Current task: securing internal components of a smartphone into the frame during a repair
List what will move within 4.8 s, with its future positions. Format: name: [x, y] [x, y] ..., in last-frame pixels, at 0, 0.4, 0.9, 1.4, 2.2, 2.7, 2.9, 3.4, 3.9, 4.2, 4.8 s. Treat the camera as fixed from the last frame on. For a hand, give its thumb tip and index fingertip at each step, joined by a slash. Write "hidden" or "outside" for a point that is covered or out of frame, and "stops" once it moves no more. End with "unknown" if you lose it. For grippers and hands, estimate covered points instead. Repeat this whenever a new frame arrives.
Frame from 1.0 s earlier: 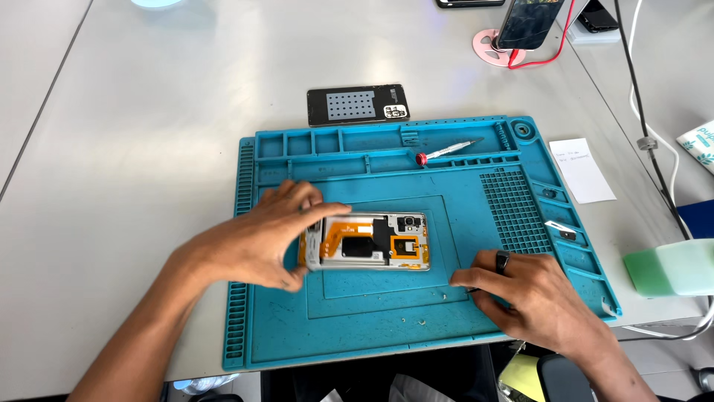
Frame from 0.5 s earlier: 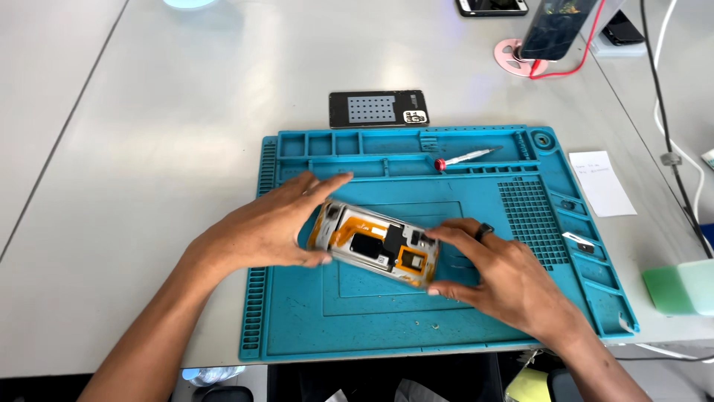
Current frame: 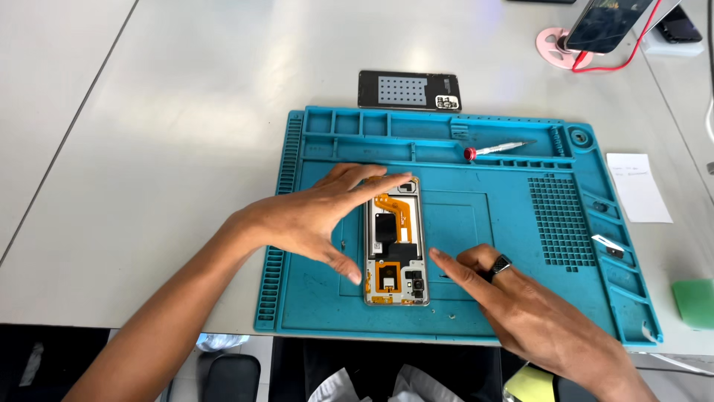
thin black pry tool: [471, 276] [474, 301] [467, 305] hidden hidden [465, 304] [464, 306] hidden hidden hidden hidden
left hand: [367, 274]/[404, 176] [372, 290]/[418, 204] [372, 284]/[412, 246] [372, 284]/[412, 246] [370, 288]/[412, 247] [374, 286]/[414, 245] stops
right hand: [484, 308]/[437, 252] [499, 301]/[444, 298] [478, 303]/[443, 308] [428, 317]/[408, 303] [422, 315]/[404, 306] [463, 314]/[445, 304] [461, 319]/[442, 305] [477, 306]/[438, 302] [468, 305]/[442, 301] [475, 308]/[437, 302] [445, 298]/[417, 306]

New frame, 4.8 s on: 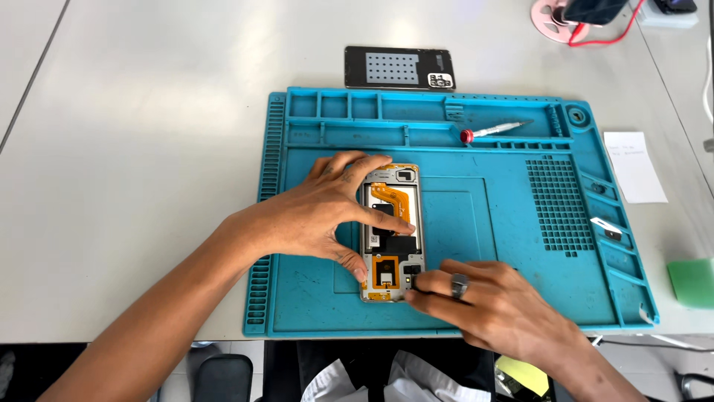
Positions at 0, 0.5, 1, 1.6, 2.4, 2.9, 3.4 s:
thin black pry tool: hidden [459, 286] hidden hidden hidden [501, 297] [509, 231]
left hand: [370, 279]/[407, 233] [366, 279]/[405, 234] [364, 283]/[404, 238] [366, 282]/[405, 235] [366, 278]/[405, 232] [368, 281]/[408, 234] [349, 285]/[435, 230]
right hand: [441, 288]/[414, 299] [431, 299]/[409, 297] [406, 303]/[400, 299] [409, 305]/[398, 300] [487, 310]/[450, 305] [448, 320]/[443, 308] [507, 250]/[488, 214]

